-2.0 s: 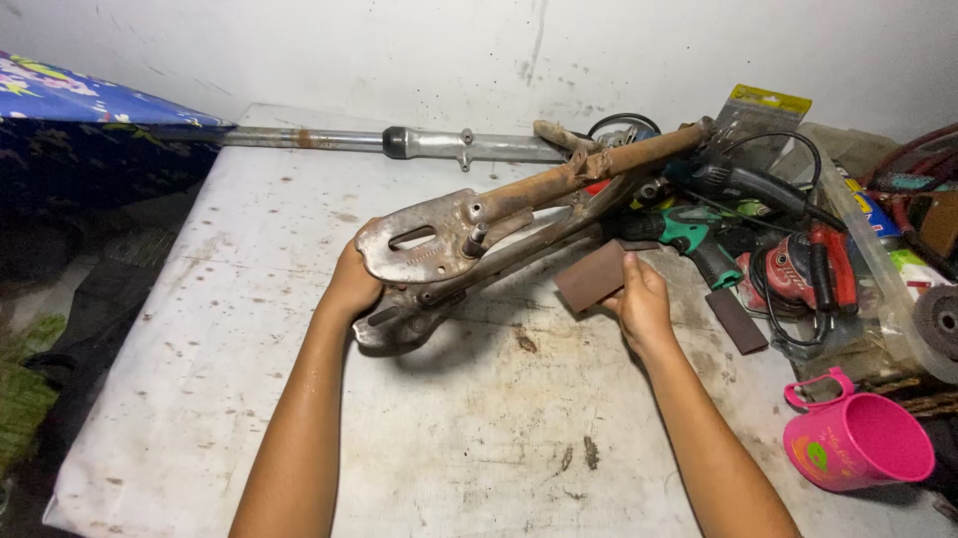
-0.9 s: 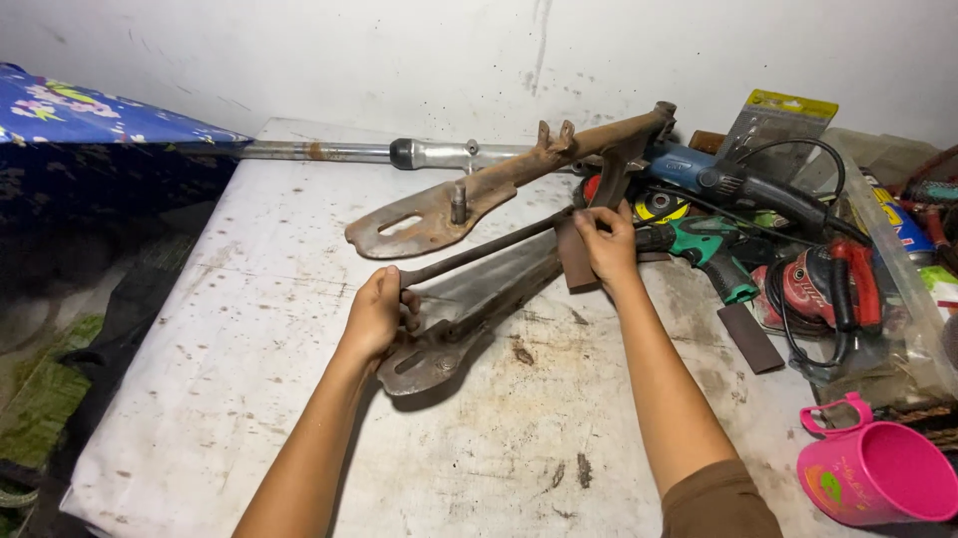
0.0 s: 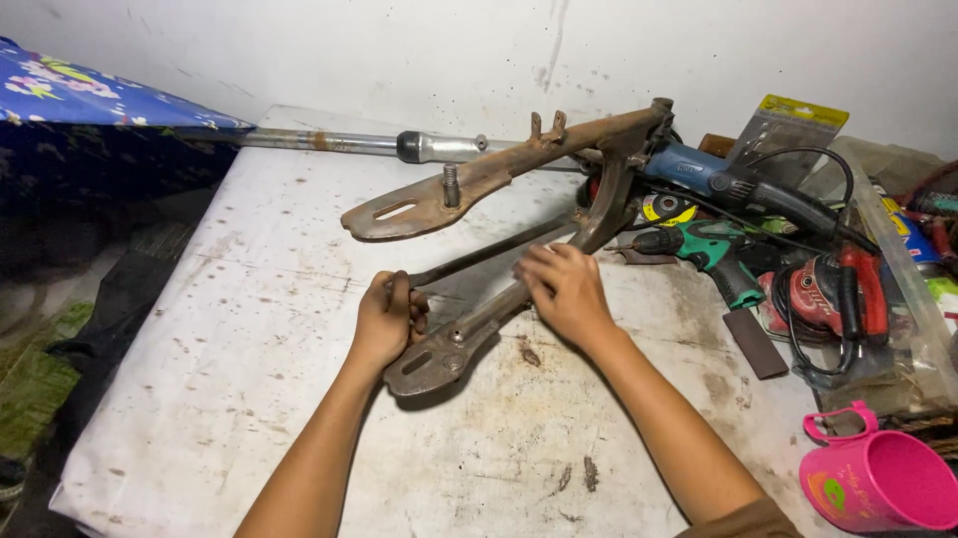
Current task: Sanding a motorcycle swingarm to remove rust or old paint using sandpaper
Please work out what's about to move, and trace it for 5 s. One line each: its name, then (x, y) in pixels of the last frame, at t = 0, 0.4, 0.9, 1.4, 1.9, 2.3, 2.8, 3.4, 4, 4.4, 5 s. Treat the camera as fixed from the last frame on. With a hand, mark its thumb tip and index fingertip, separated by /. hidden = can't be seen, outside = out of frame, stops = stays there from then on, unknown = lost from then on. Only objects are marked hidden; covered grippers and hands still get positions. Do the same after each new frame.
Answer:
rusty motorcycle swingarm: (516, 160) (531, 164) (518, 158) (515, 159) (519, 160) (534, 163) (494, 151) (492, 153) (492, 153) (483, 154) (495, 152)
folded brown sandpaper: (527, 271) (489, 298) (532, 266) (450, 319) (450, 319) (469, 312) (498, 285) (496, 291) stops
right hand: (529, 276)/(521, 268) (482, 352)/(478, 305) (523, 296)/(521, 265) (453, 377)/(435, 330) (451, 380)/(428, 338) (472, 346)/(458, 327) (451, 363)/(469, 299) (460, 364)/(468, 299) (477, 356)/(471, 301) (510, 328)/(486, 298) (484, 349)/(470, 306)

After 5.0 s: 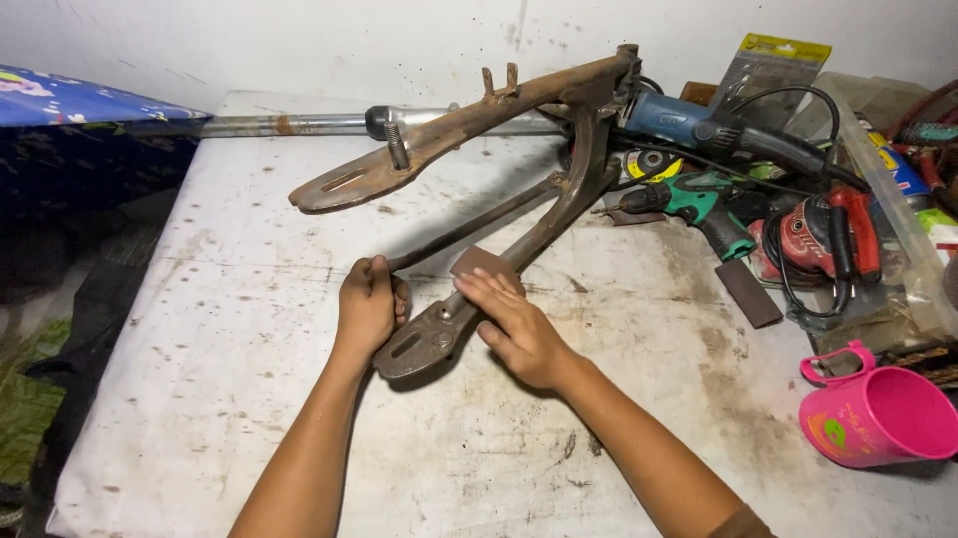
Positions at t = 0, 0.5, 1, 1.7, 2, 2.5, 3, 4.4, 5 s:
rusty motorcycle swingarm: (467, 121) (458, 122) (501, 127) (470, 121) (480, 122) (474, 122) (483, 122) (445, 121) (473, 125)
folded brown sandpaper: (484, 269) (519, 239) (509, 246) (523, 234) (523, 238) (507, 248) (490, 268) (531, 234) (529, 234)
right hand: (474, 326)/(456, 284) (501, 304)/(487, 252) (520, 281)/(501, 239) (487, 318)/(470, 266) (486, 311)/(468, 259) (507, 286)/(488, 249) (469, 334)/(454, 285) (488, 295)/(482, 241) (518, 274)/(508, 241)

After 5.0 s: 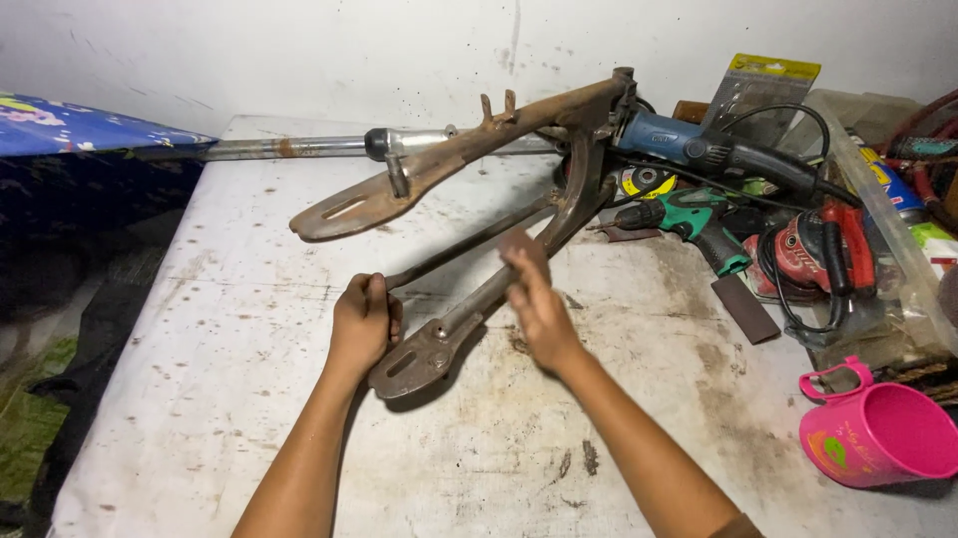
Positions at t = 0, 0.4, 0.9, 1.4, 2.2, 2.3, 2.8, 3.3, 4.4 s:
rusty motorcycle swingarm: (467, 145) (519, 160) (490, 148) (451, 143) (436, 142) (431, 140) (437, 141) (439, 137) (509, 146)
folded brown sandpaper: (521, 251) (493, 284) (521, 251) (504, 265) (485, 282) (517, 254) (524, 250) (516, 249) (500, 341)
right hand: (509, 291)/(502, 258) (467, 349)/(463, 298) (504, 294)/(499, 258) (501, 307)/(486, 272) (461, 354)/(450, 302) (505, 288)/(496, 256) (510, 326)/(491, 269) (538, 288)/(507, 248) (513, 343)/(480, 331)

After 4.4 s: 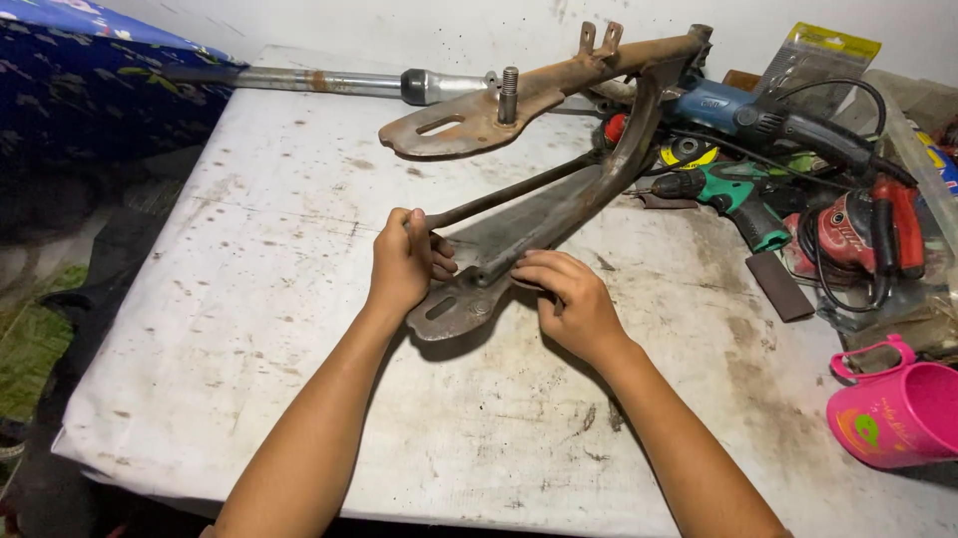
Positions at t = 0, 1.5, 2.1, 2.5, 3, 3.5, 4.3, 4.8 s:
rusty motorcycle swingarm: (566, 78) (571, 82) (576, 82) (582, 84) (582, 81) (614, 97) (599, 100) (571, 92)
folded brown sandpaper: (533, 287) (533, 323) (531, 328) (535, 321) (569, 263) (477, 220) (483, 228) (450, 318)
left hand: (415, 209)/(429, 227) (418, 211)/(430, 226) (419, 211)/(430, 226) (421, 211)/(431, 225) (420, 210)/(431, 223) (466, 232)/(453, 200) (459, 233)/(457, 223) (419, 373)/(455, 337)
right hand: (545, 292)/(513, 274) (517, 319)/(498, 303) (520, 322)/(496, 306) (524, 320)/(504, 303) (566, 277)/(562, 251) (470, 232)/(485, 214) (621, 28)/(632, 69) (597, 24)/(622, 60)

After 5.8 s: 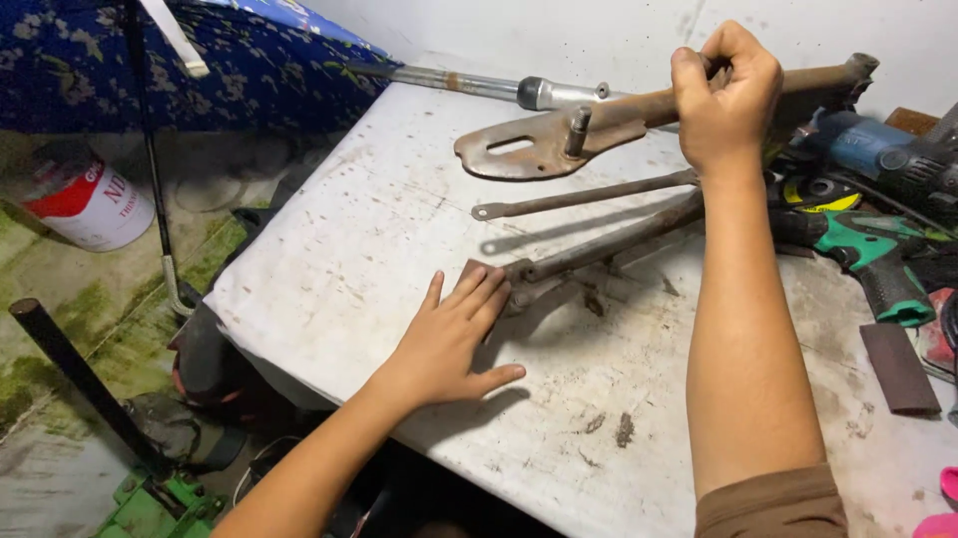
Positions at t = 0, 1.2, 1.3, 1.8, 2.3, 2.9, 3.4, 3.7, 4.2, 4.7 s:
rusty motorcycle swingarm: (647, 111) (573, 89) (570, 87) (564, 74) (544, 101) (556, 105) (555, 104) stops
folded brown sandpaper: (481, 275) hidden hidden hidden hidden (468, 322) (486, 300) (468, 312) (473, 312) (479, 312)
left hand: (523, 375)/(508, 283) (503, 308)/(504, 265) (508, 307)/(505, 260) (496, 298)/(505, 257) (483, 314)/(516, 281) (482, 349)/(490, 292) (498, 347)/(506, 282) (486, 378)/(488, 292) (522, 336)/(512, 277) (498, 378)/(499, 288)
right hand: (684, 51)/(708, 83) (594, 35)/(623, 60) (590, 35)/(617, 58) (590, 46)/(594, 25) (566, 75)/(572, 52) (584, 191)/(600, 212) (592, 190)/(603, 210) (592, 190)/(601, 211) (593, 191)/(602, 207) (599, 186)/(604, 206)

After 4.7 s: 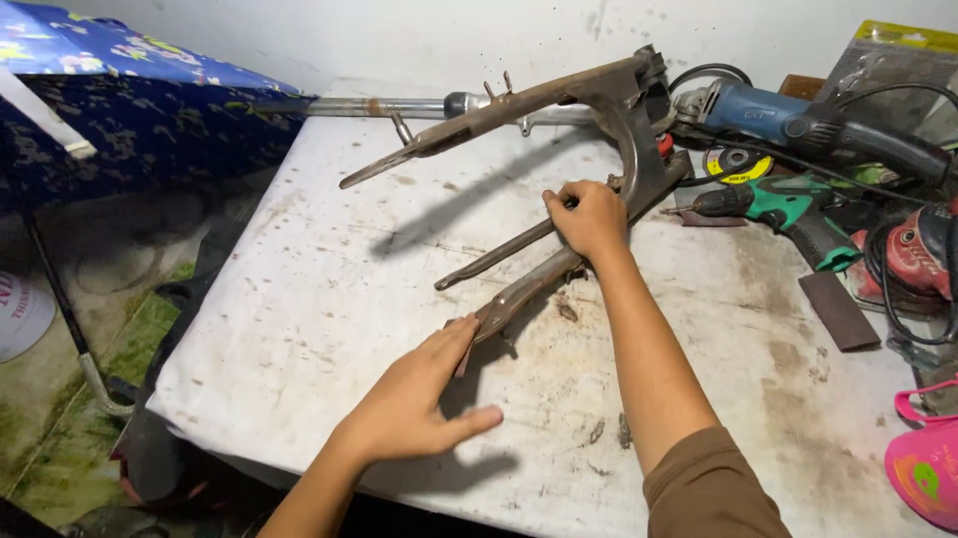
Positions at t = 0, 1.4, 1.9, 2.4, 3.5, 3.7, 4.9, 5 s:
folded brown sandpaper: (463, 351) (461, 307) (464, 363) (471, 324) (479, 334) (472, 345) (474, 337) (476, 334)
left hand: (500, 416)/(476, 320) (517, 384)/(484, 304) (503, 441)/(477, 330) (505, 384)/(486, 302) (508, 403)/(488, 313) (512, 428)/(486, 319) (541, 439)/(491, 322) (528, 405)/(486, 316)
right hand: (546, 193)/(554, 211) (554, 190)/(573, 224) (553, 190)/(574, 225) (553, 190)/(578, 221) stops

